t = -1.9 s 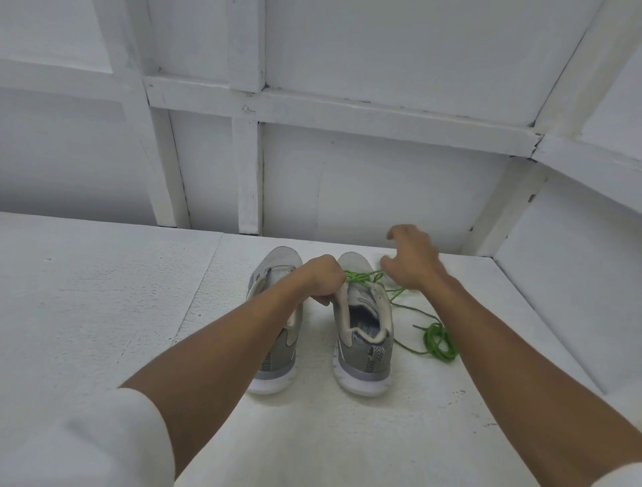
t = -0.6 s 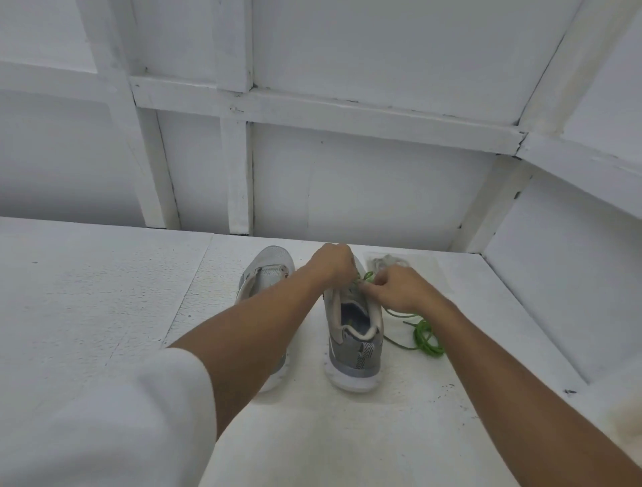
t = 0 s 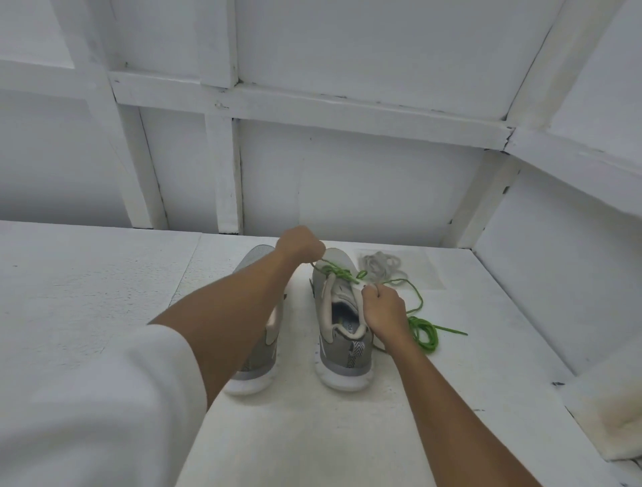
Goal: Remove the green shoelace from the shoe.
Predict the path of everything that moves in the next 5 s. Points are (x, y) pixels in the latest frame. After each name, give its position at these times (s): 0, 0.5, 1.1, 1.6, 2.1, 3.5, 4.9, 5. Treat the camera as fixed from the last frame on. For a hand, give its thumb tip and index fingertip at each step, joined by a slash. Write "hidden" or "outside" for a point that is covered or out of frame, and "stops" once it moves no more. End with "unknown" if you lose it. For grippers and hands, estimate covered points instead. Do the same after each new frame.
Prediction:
green shoelace: (345, 273) (360, 276) (343, 273) (362, 275) (362, 276) (337, 272) stops
left hand: (310, 247)/(310, 253) (340, 267)/(335, 271) (308, 215)/(300, 205) (341, 260)/(337, 262) (358, 277)/(347, 272) (264, 215)/(274, 218) (322, 267)/(324, 273) (321, 265)/(322, 270)
right hand: (372, 286)/(371, 306) (372, 288)/(369, 306) (372, 289)/(370, 306) (372, 289)/(371, 307) (373, 289)/(369, 307) (373, 290)/(369, 307) (354, 257)/(354, 258) (365, 253)/(366, 248)

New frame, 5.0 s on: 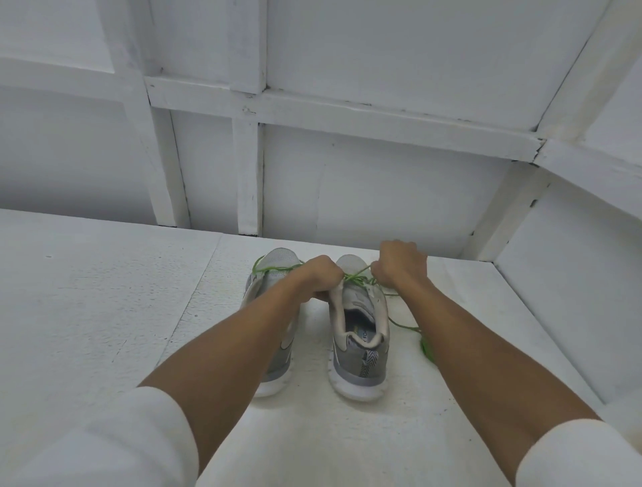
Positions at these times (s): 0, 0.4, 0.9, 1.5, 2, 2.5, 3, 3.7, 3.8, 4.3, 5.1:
green shoelace: (355, 277) (354, 278) (346, 279) (347, 279) (364, 280) (365, 281) (366, 280) (377, 284) (380, 285) (380, 287) (360, 280)
left hand: (338, 272)/(339, 276) (336, 276)/(341, 281) (335, 280)/(341, 284) (336, 278)/(339, 282) (337, 277)/(338, 281) (335, 277)/(339, 281) (336, 277)/(338, 281) (335, 277)/(337, 281) (334, 277)/(337, 281) (350, 265)/(352, 271) (323, 256)/(317, 259)
right hand: (384, 262)/(385, 256) (360, 264)/(366, 267) (351, 276)/(348, 276) (351, 280)/(348, 278) (390, 249)/(392, 231) (368, 267)/(369, 266) (413, 248)/(412, 237) (399, 250)/(395, 253) (408, 246)/(403, 248) (388, 265)/(397, 268) (388, 297)/(383, 309)

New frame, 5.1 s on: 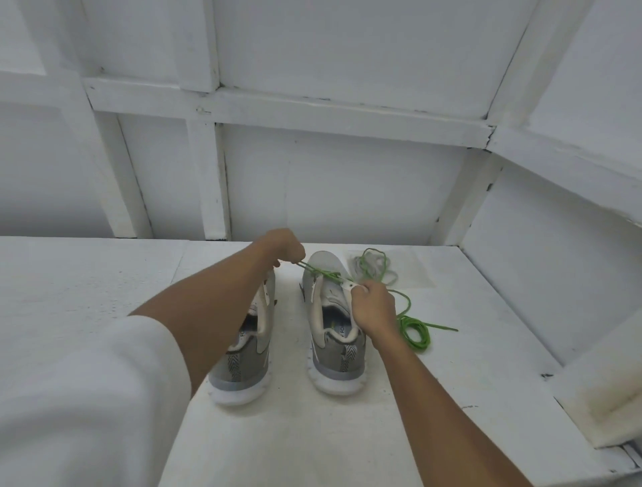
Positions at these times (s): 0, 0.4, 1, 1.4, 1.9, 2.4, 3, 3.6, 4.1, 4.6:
green shoelace: (333, 275) (366, 273) (364, 272) (330, 273) (357, 277) (327, 273) (323, 272) (333, 275) (374, 260) (338, 273)
left hand: (294, 255)/(288, 258) (331, 275)/(326, 270) (339, 269)/(331, 259) (295, 222)/(287, 210) (334, 273)/(330, 274) (312, 234)/(306, 219) (309, 239)/(299, 235) (325, 265)/(314, 275) (308, 272)/(311, 280) (308, 273)/(312, 280)
right hand: (361, 290)/(357, 301) (362, 290)/(358, 303) (362, 289)/(360, 301) (361, 288)/(355, 294) (361, 290)/(358, 302) (360, 287)/(355, 286) (360, 288)/(354, 289) (345, 271)/(347, 266) (328, 270)/(319, 272) (355, 253)/(357, 250)

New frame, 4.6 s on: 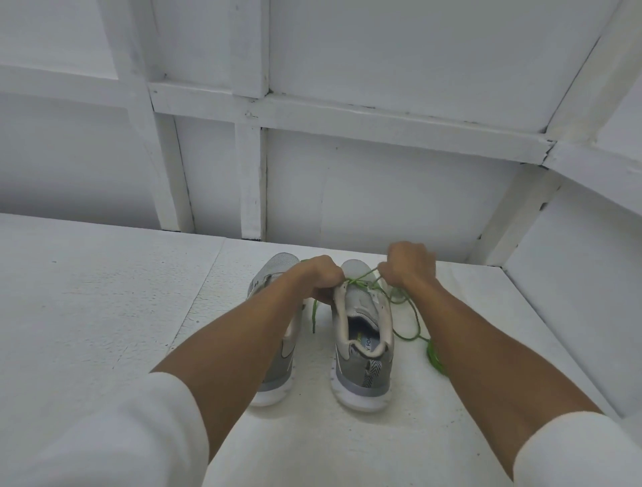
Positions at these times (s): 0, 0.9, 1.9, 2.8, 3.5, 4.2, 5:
green shoelace: (369, 284) (351, 284) (354, 281) (351, 280) (358, 284) (352, 283) (374, 284)
left hand: (338, 280)/(341, 288) (338, 281)/(342, 287) (341, 279)/(345, 287) (332, 268)/(333, 274) (353, 279)/(342, 288) (339, 281)/(341, 288) (339, 280)/(338, 288)
right hand: (388, 265)/(391, 262) (361, 279)/(357, 280) (366, 275)/(361, 278) (364, 281)/(360, 283) (365, 286)/(362, 287) (357, 282)/(355, 282) (390, 256)/(382, 258)

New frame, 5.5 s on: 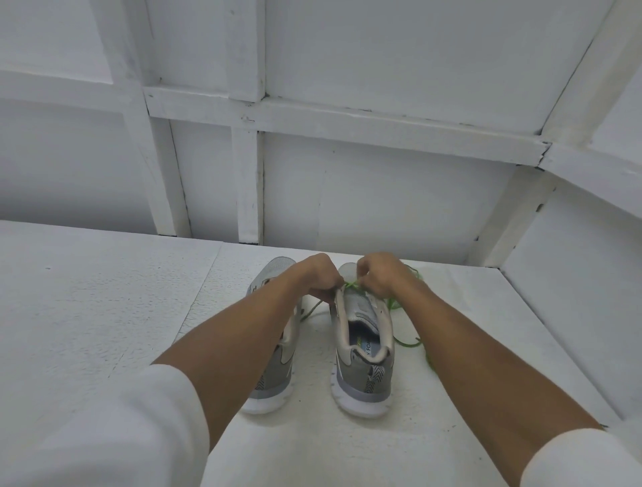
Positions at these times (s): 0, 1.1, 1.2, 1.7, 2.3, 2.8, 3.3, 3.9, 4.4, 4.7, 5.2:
green shoelace: (354, 286) (395, 293) (392, 294) (373, 283) (368, 288) (386, 284) (363, 286) (358, 285) (378, 288) (363, 285) (377, 287)
left hand: (338, 284)/(337, 291) (340, 283)/(337, 287) (338, 284)/(334, 288) (347, 276)/(348, 282) (332, 270)/(331, 280) (357, 282)/(354, 273) (361, 269)/(350, 257) (308, 217)/(302, 203) (355, 273)/(347, 276) (325, 225)/(315, 223) (361, 283)/(354, 281)
right hand: (364, 279)/(360, 281) (432, 247)/(426, 249) (413, 264)/(407, 266) (365, 288)/(375, 299) (385, 309)/(385, 310) (387, 308)/(386, 308) (387, 305)/(374, 297) (389, 304)/(376, 296) (391, 303)/(379, 295) stops

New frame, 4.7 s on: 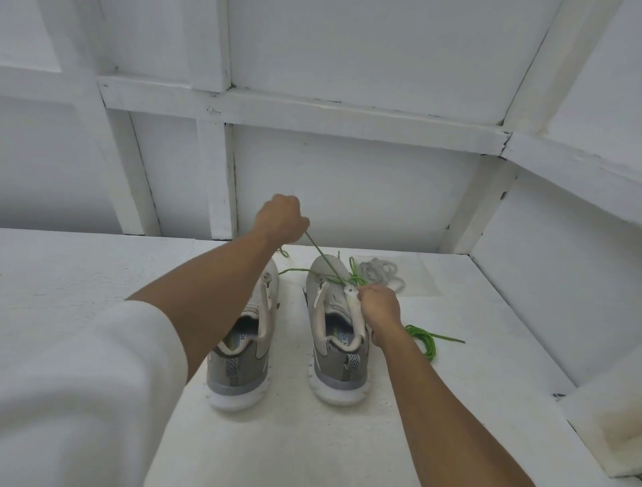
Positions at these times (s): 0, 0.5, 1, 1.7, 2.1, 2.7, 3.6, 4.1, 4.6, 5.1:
green shoelace: (338, 276) (352, 278) (349, 278) (345, 280) (338, 280) (357, 281) (360, 283) (361, 289) (366, 299) (369, 298)
left hand: (298, 217)/(288, 216) (336, 274)/(330, 272) (317, 243)/(305, 253) (326, 264)/(311, 276) (319, 274)/(313, 282) (312, 279)/(312, 280) stops
right hand: (366, 292)/(356, 285) (367, 292)/(357, 284) (367, 293)/(356, 285) (355, 267)/(345, 268) (347, 278)/(342, 280) (364, 264)/(359, 259) (384, 260)/(377, 249) (360, 272)/(354, 272) (346, 279)/(345, 278) (353, 275)/(346, 265)

